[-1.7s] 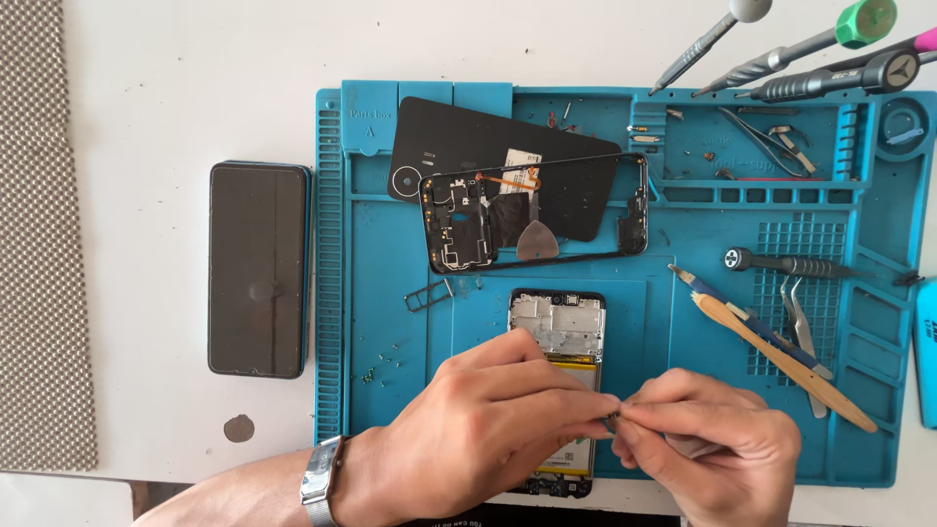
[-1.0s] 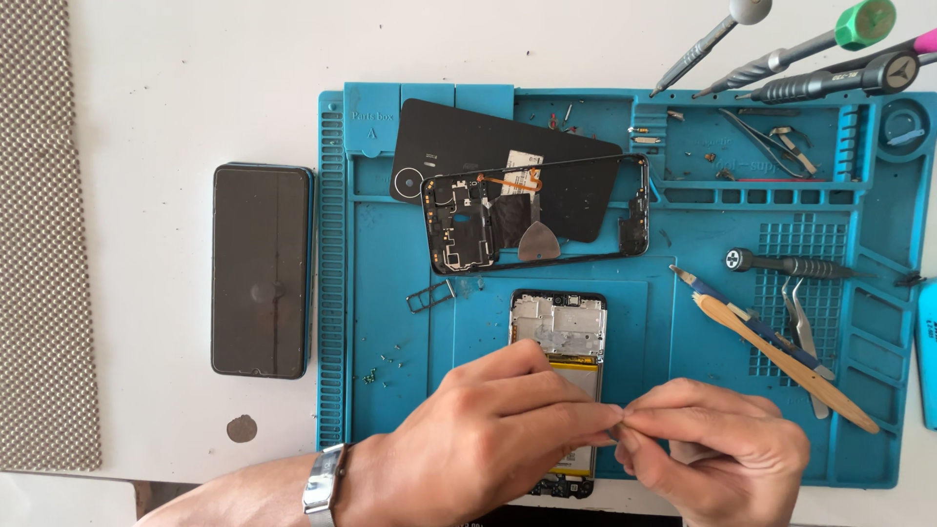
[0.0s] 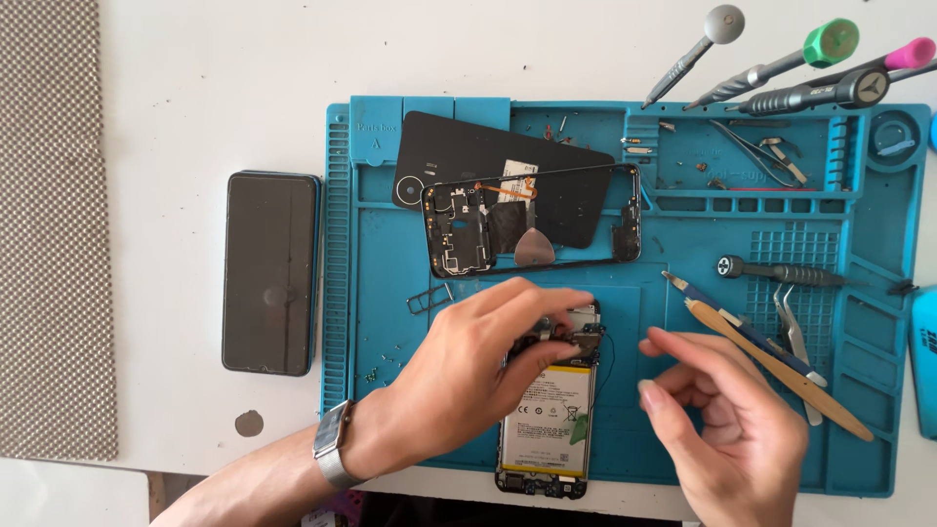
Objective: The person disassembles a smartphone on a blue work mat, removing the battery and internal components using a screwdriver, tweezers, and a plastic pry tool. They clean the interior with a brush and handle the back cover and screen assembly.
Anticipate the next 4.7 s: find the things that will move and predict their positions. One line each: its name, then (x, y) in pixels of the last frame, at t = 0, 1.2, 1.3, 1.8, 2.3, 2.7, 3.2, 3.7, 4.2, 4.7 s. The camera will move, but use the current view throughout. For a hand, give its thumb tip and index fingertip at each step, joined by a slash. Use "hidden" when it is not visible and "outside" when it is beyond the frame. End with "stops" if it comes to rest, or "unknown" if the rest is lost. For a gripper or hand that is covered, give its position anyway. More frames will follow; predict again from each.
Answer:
left hand: (563, 354)/(582, 295) (568, 345)/(563, 320) (569, 346)/(564, 314) (575, 341)/(574, 314) (565, 331)/(572, 308) (547, 330)/(570, 308) (551, 316)/(564, 308) (552, 317)/(567, 312) (519, 335)/(565, 308) (547, 345)/(552, 317)
right hand: (649, 387)/(664, 328) (578, 400)/(580, 357) (579, 402)/(584, 358) (578, 404)/(583, 357) stops

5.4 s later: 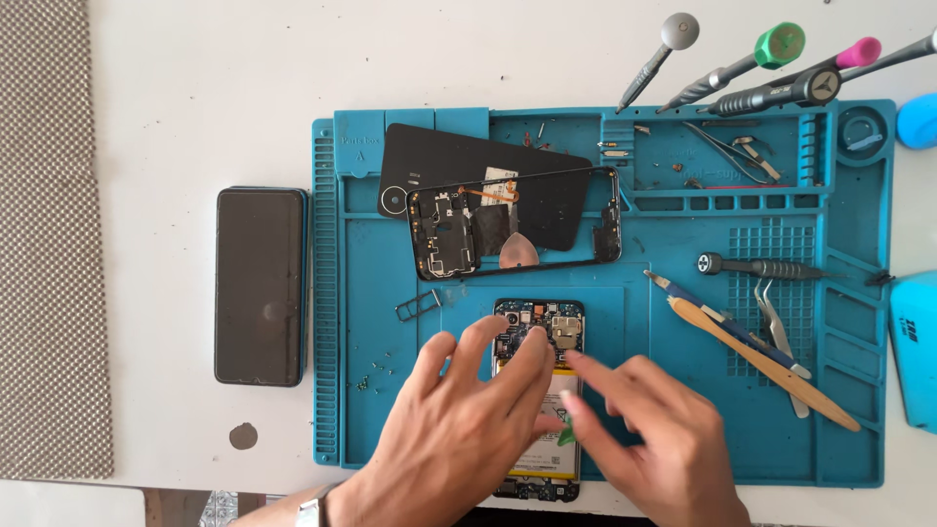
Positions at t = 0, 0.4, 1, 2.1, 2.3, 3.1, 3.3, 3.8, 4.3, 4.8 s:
left hand: (560, 427)/(542, 362) (549, 427)/(515, 350) (541, 427)/(517, 367) (548, 425)/(533, 361) (556, 436)/(550, 362) (561, 430)/(553, 361) (563, 425)/(551, 362) (564, 420)/(549, 360) (552, 414)/(573, 363) (557, 421)/(568, 368)
right hand: (573, 398)/(575, 350) (571, 386)/(576, 330) (571, 386)/(573, 335) (567, 391)/(575, 347) (565, 394)/(573, 348) (568, 390)/(585, 325) (592, 414)/(605, 368) (592, 421)/(590, 373) (603, 451)/(583, 385) (744, 377)/(749, 351)

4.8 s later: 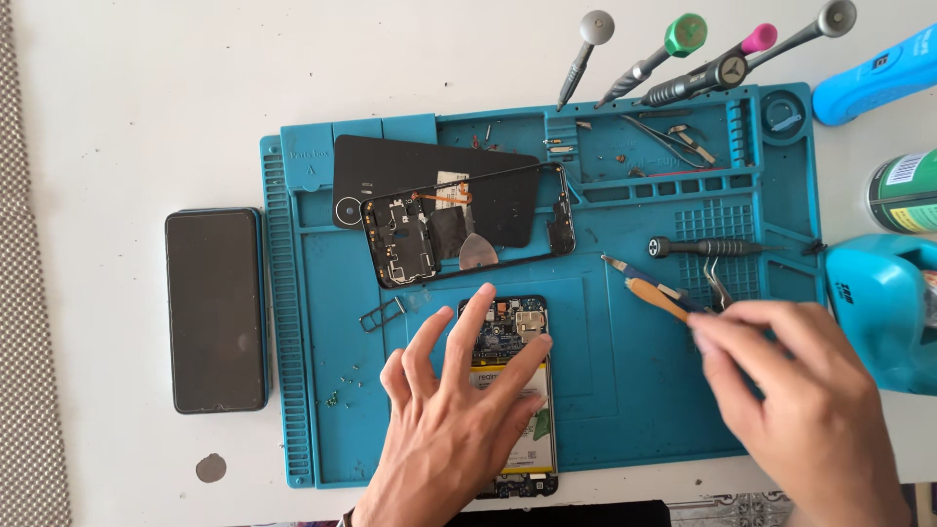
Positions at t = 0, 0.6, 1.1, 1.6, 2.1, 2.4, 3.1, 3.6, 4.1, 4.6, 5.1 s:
blue-handled pry tool: (685, 303) (717, 317) (729, 388) (670, 385) (673, 400) (668, 398) (666, 398) (669, 400) (668, 395) (658, 399) (676, 379)
wooden toothbrush: (679, 310) (688, 358) stops
left hand: (536, 407)/(540, 355) (540, 408)/(535, 349) (553, 438)/(544, 405) (557, 440)/(559, 401) (557, 441)/(552, 399) (558, 440)/(554, 400) (555, 432)/(548, 405) stops
right hand: (702, 341)/(702, 316) (692, 314)/(707, 298) (689, 377)/(690, 373) (633, 370)/(642, 363) (640, 377)/(648, 375) (633, 377)/(641, 375) (633, 374)/(640, 375) (635, 376)/(641, 375) (634, 373)/(641, 372) (621, 374)/(632, 377) (641, 363)/(652, 358)

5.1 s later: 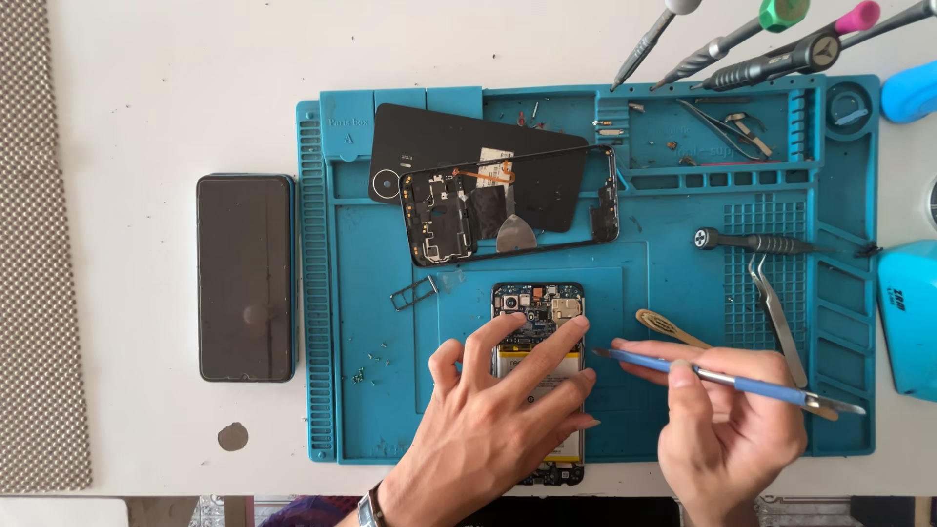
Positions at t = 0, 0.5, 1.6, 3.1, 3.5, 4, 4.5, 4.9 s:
left hand: (589, 429)/(578, 393) (587, 423)/(582, 371) (584, 428)/(575, 389) stops
right hand: (685, 360)/(696, 356) (672, 351)/(682, 351) (672, 356)/(685, 358) (676, 359)/(687, 364) stops

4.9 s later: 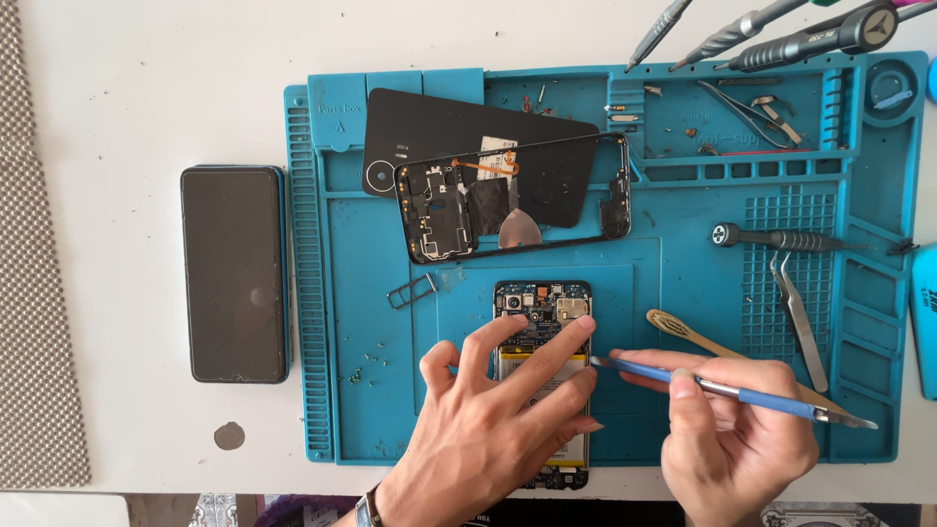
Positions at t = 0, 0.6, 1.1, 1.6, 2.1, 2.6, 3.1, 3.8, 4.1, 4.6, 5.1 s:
blue-handled pry tool: (726, 391) (726, 382) (722, 379) (736, 390) (720, 382) (718, 379) (716, 380) (718, 378) stops
right hand: (686, 365)/(695, 377) (683, 361)/(697, 354) (679, 353)/(696, 348) (695, 357)/(712, 349) (679, 352)/(702, 335) (677, 350)/(705, 344) (679, 350)/(698, 337) (678, 351)/(678, 332) (675, 352)/(689, 338) (679, 346)/(701, 344) (678, 347)/(698, 343)

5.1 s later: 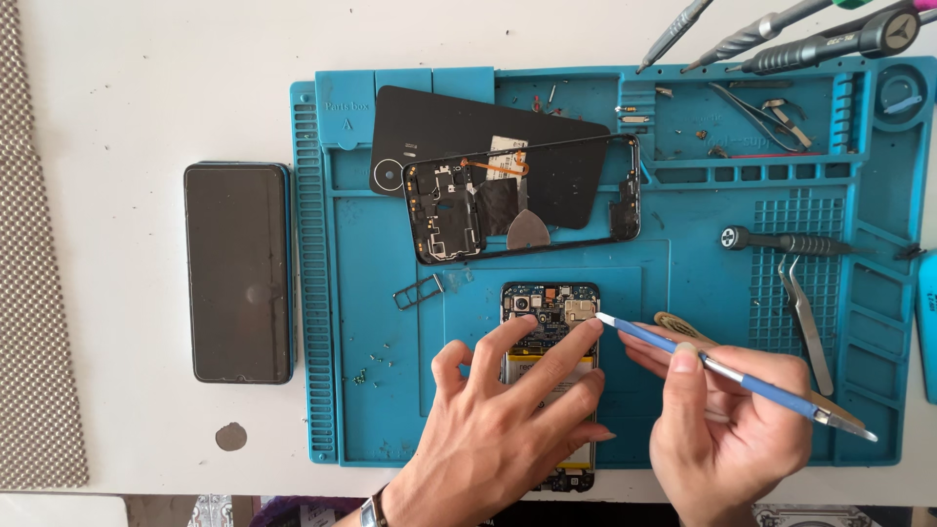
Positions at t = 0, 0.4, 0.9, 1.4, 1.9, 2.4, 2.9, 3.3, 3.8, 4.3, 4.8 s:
blue-handled pry tool: (729, 373) (715, 391) (719, 390) (713, 392) (715, 392) (720, 388) (719, 389) (714, 391) (707, 394) (765, 409) (761, 430)
left hand: (602, 440)/(586, 395) (604, 440)/(587, 393) (603, 435)/(586, 392) (602, 435)/(587, 391) (601, 435)/(587, 393) (602, 433)/(587, 392) (604, 434)/(589, 393) (601, 434)/(588, 394) (600, 434)/(588, 390) (598, 439)/(589, 393) (573, 457)/(555, 396)
right hand: (688, 349)/(707, 344) (674, 356)/(703, 352) (676, 355)/(706, 352) (672, 356)/(701, 346) (673, 354)/(702, 344) (678, 354)/(709, 353) (676, 352)/(705, 344) (672, 356)/(699, 345) (666, 356)/(691, 351) (722, 366)/(761, 362) (733, 403)/(779, 387)

